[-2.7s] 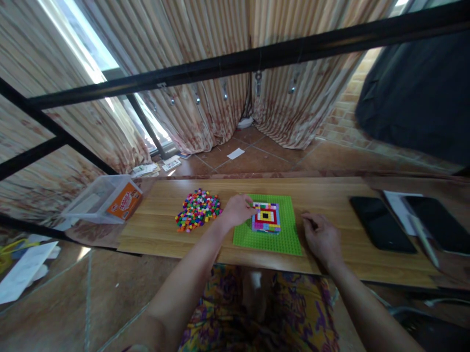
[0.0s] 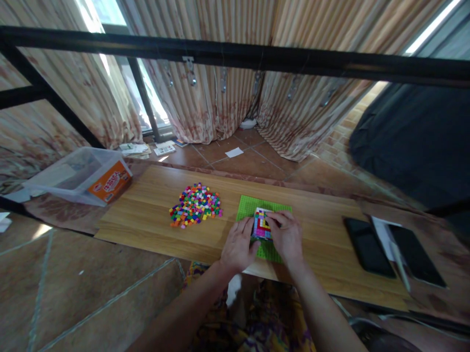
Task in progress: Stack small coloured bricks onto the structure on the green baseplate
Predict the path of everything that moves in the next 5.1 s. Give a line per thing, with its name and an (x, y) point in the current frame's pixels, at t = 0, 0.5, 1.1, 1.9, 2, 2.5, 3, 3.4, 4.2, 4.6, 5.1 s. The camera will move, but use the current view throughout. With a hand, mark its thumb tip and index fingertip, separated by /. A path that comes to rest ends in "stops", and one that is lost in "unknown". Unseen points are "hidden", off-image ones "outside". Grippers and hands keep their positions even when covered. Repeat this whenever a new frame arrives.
small dark red brick: hidden hidden hidden (216, 216) (216, 215) (216, 216) (273, 217) (268, 215) hidden hidden hidden
left hand: (258, 242)/(256, 219) (259, 244)/(256, 221) (249, 245)/(249, 224) (189, 207)/(180, 199) (190, 206)/(183, 198) (175, 207)/(171, 199) (166, 201)/(158, 197) stops
right hand: (268, 215)/(264, 216) (268, 222)/(265, 220) (277, 223)/(271, 216) (218, 217)/(215, 214) (217, 217)/(214, 214) (217, 217)/(214, 217) (276, 219)/(271, 217) (270, 217)/(265, 214) (272, 211)/(273, 208) (268, 212)/(269, 210) (273, 212)/(276, 207)

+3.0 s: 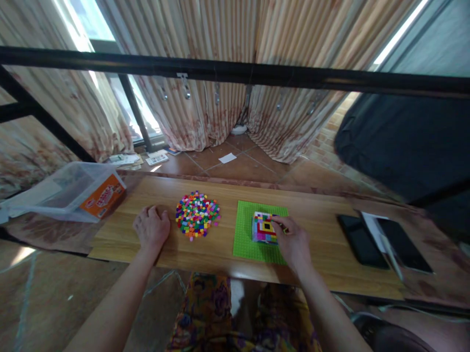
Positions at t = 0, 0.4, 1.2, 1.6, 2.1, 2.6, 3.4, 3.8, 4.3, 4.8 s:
small green brick: hidden hidden hidden hidden hidden (204, 239) (273, 232) (275, 221) (268, 218) (265, 218)
right hand: (275, 222)/(270, 221) (269, 220)/(264, 218) (270, 214)/(271, 211) (267, 215)/(267, 214) (272, 216)/(274, 210) (205, 241)/(207, 239) (275, 237)/(270, 232) (278, 223)/(271, 220) (271, 220)/(268, 220) (272, 217)/(269, 219)

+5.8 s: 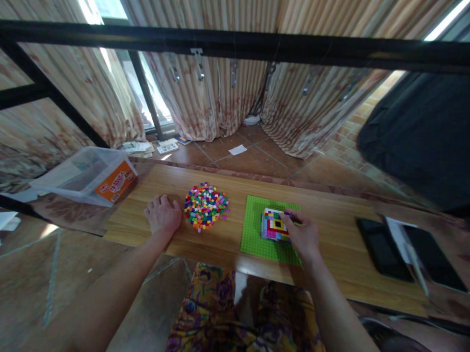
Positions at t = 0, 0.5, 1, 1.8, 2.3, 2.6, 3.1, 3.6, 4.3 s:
small pink brick: hidden hidden (224, 218) (286, 225) (282, 216) (284, 216) hidden hidden hidden
right hand: (282, 214)/(283, 212) (293, 218)/(289, 215) (226, 221)/(223, 219) (287, 226)/(283, 225) (284, 216)/(283, 217) (282, 217)/(283, 210) (281, 217)/(282, 211) (297, 213)/(295, 211) (227, 213)/(226, 215)

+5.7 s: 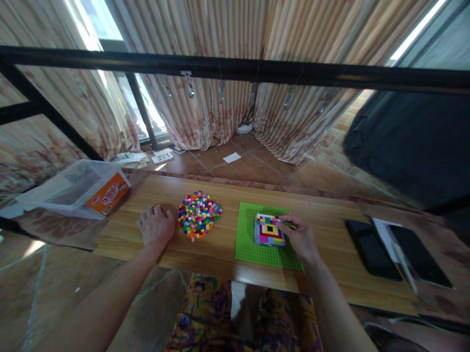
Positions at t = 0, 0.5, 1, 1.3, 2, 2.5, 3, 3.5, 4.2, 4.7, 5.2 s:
small purple brick: hidden hidden hidden hidden hidden (219, 219) (249, 229) (283, 225) (279, 222) (280, 220) hidden
right hand: (277, 222)/(279, 221) (275, 221)/(276, 216) (281, 217)/(278, 214) (274, 215)/(273, 215) (238, 219)/(232, 218) (219, 222)/(216, 224) (252, 234)/(246, 231) (285, 226)/(282, 225) (279, 223)/(280, 220) (278, 223)/(279, 216) (290, 221)/(289, 217)

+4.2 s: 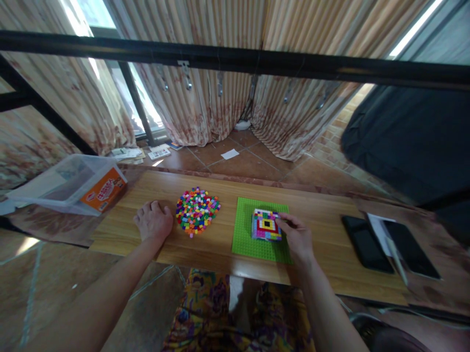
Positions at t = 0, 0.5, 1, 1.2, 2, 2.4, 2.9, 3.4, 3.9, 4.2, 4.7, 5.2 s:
small blue brick: hidden hidden hidden hidden (213, 219) (231, 231) (284, 221) (281, 219) (278, 216) hidden hidden hidden
right hand: (277, 218)/(278, 215) (276, 218)/(277, 212) (288, 216)/(287, 213) (278, 213)/(277, 211) (216, 220)/(213, 222) (231, 235)/(229, 235) (284, 221)/(285, 220) (280, 219)/(281, 217) (278, 218)/(279, 212) (276, 216)/(276, 211) (277, 216)/(276, 212) (275, 219)/(273, 216)

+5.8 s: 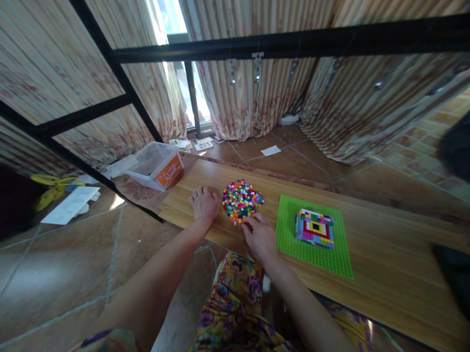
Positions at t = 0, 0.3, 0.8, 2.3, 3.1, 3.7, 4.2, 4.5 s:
small orange brick: (242, 223) (243, 220) (244, 220) (312, 218) (312, 215) hidden hidden hidden
right hand: (245, 225)/(240, 223) (244, 223)/(240, 224) (245, 222)/(243, 224) (314, 220)/(311, 217) (316, 215)/(317, 212) (325, 216)/(323, 211) (254, 223)/(253, 223) (251, 219)/(251, 222)

